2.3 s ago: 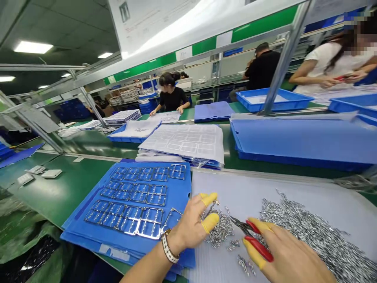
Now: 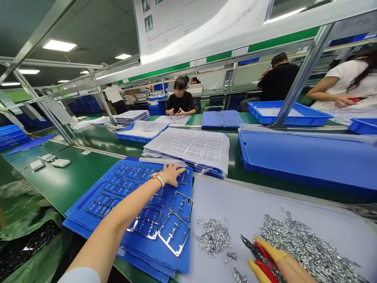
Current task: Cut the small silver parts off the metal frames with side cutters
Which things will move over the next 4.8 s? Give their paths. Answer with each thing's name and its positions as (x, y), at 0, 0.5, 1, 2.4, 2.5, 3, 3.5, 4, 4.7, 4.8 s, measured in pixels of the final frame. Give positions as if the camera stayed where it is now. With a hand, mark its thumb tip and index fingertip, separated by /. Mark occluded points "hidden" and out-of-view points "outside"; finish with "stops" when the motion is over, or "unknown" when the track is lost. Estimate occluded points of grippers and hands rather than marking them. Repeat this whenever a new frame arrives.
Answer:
red-handled side cutters: hidden (245, 252) (224, 246) (227, 237) (228, 237) (226, 236) (225, 234) (239, 245) (235, 240) (234, 241)
silver metal frame: (182, 176) (197, 201) (216, 224) (216, 230) (217, 231) (215, 231) (216, 232) (218, 233) stops
left hand: (183, 185)/(188, 169) (181, 180)/(199, 177) (207, 195)/(227, 203) (209, 199)/(230, 210) (210, 199)/(230, 210) (209, 200)/(229, 210) (210, 200)/(229, 212) (207, 199)/(234, 221) (211, 200)/(235, 224) (211, 200)/(236, 222)

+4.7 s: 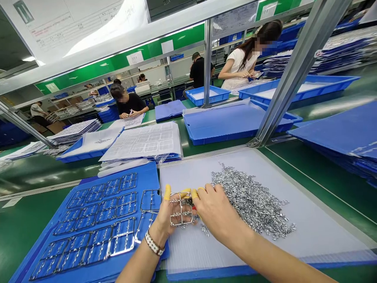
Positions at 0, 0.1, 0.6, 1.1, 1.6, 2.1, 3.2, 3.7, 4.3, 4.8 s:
red-handled side cutters: (193, 205) (193, 206) (194, 217) (201, 202) (195, 194) (178, 216) (188, 198) (188, 198) (193, 203) (193, 206)
silver metal frame: (181, 208) (181, 208) (179, 206) (179, 204) (179, 192) (173, 197) (177, 203) (176, 201) (175, 200) (173, 198)
left hand: (170, 184)/(192, 192) (169, 184)/(192, 191) (167, 183)/(187, 190) (168, 190)/(178, 180) (178, 197)/(166, 176) (163, 183)/(172, 176) (170, 187)/(178, 182) (172, 188)/(178, 182) (168, 186)/(176, 182) (166, 186)/(173, 180)
right hand: (200, 202)/(198, 201) (200, 201)/(198, 201) (200, 214)/(198, 211) (194, 206)/(194, 199) (190, 195)/(187, 189) (178, 213)/(174, 201) (187, 197)/(189, 190) (188, 197)/(189, 191) (193, 202)/(195, 196) (193, 206)/(195, 200)

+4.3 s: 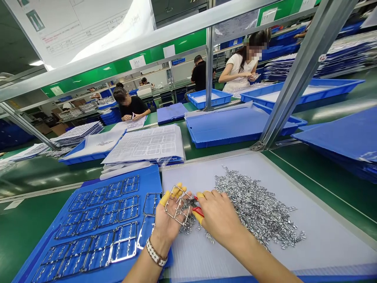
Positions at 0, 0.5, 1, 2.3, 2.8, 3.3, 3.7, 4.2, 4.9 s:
red-handled side cutters: (197, 208) (197, 212) (191, 217) (211, 215) (217, 218) (215, 222) (219, 222) (210, 217) (192, 189)
silver metal frame: (178, 204) (176, 203) (175, 203) (148, 212) (153, 232) (144, 223) stops
silver metal frame: (125, 241) (125, 241) (125, 241) (125, 241) (125, 241) (125, 244) (122, 241) (168, 199) (180, 208)
left hand: (171, 190)/(179, 185) (169, 190)/(177, 184) (169, 190)/(176, 184) (165, 210)/(164, 189) (166, 242)/(171, 208) (128, 265)/(133, 222) (122, 259)/(126, 217) (149, 181)/(166, 172) (165, 184)/(186, 180)
right hand: (197, 207)/(199, 200) (198, 211)/(199, 205) (194, 216)/(192, 211) (206, 216)/(206, 204) (212, 220)/(212, 208) (207, 229)/(200, 207) (216, 225)/(208, 207) (207, 220)/(201, 202) (189, 192)/(187, 186)

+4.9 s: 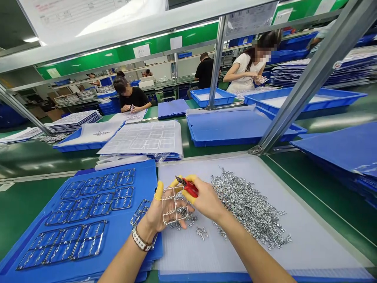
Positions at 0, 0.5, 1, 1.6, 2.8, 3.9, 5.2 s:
red-handled side cutters: (188, 186) (194, 203) (179, 209) (176, 208) (180, 197) (190, 201) (194, 186)
silver metal frame: (175, 204) (172, 195) (171, 195) (172, 197) (173, 197) hidden (177, 187)
right hand: (185, 189)/(184, 183) (189, 201)/(188, 189) (179, 209)/(178, 196) (186, 206)/(181, 201) (185, 193)/(182, 188) (193, 198)/(193, 192) (185, 188)/(185, 181)

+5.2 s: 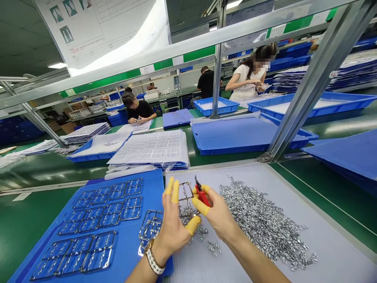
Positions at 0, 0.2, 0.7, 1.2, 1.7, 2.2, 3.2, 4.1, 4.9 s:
red-handled side cutters: (202, 196) (185, 214) (187, 213) (186, 215) (186, 214) (190, 205) (201, 213) (199, 222) (217, 223)
silver metal frame: (184, 197) (175, 194) (172, 203) (175, 205) (175, 205) (179, 208) (181, 211) (180, 208) (187, 211)
left hand: (195, 217)/(177, 183) (169, 194)/(171, 180) (168, 188)/(176, 180) (171, 190)/(179, 183) (172, 190)/(179, 184) (173, 191)/(182, 185) (175, 193)/(188, 191) (173, 190)/(186, 189) (196, 214)/(196, 195)
right hand: (192, 198)/(193, 191) (189, 209)/(180, 200) (185, 215)/(183, 202) (184, 215)/(185, 207) (185, 217)/(184, 208) (189, 206)/(189, 197) (200, 213)/(201, 205) (200, 220)/(200, 213) (216, 220)/(213, 209)

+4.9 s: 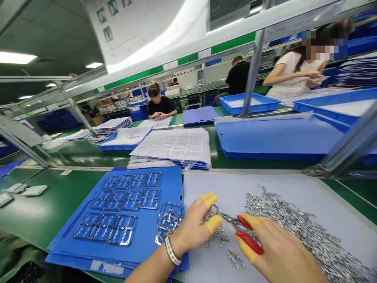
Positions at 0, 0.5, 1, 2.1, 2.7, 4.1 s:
red-handled side cutters: (243, 232) (249, 229) hidden (216, 221) (203, 215) (207, 204)
silver metal frame: (211, 212) (182, 196) (168, 227) stops
silver metal frame: (151, 198) (151, 198) (151, 198) (194, 195) (193, 203) (195, 205)
left hand: (218, 217)/(219, 197) (186, 203)/(188, 187) (165, 215)/(170, 195) (184, 181)/(196, 175) (188, 187)/(201, 185) (188, 188)/(202, 189)

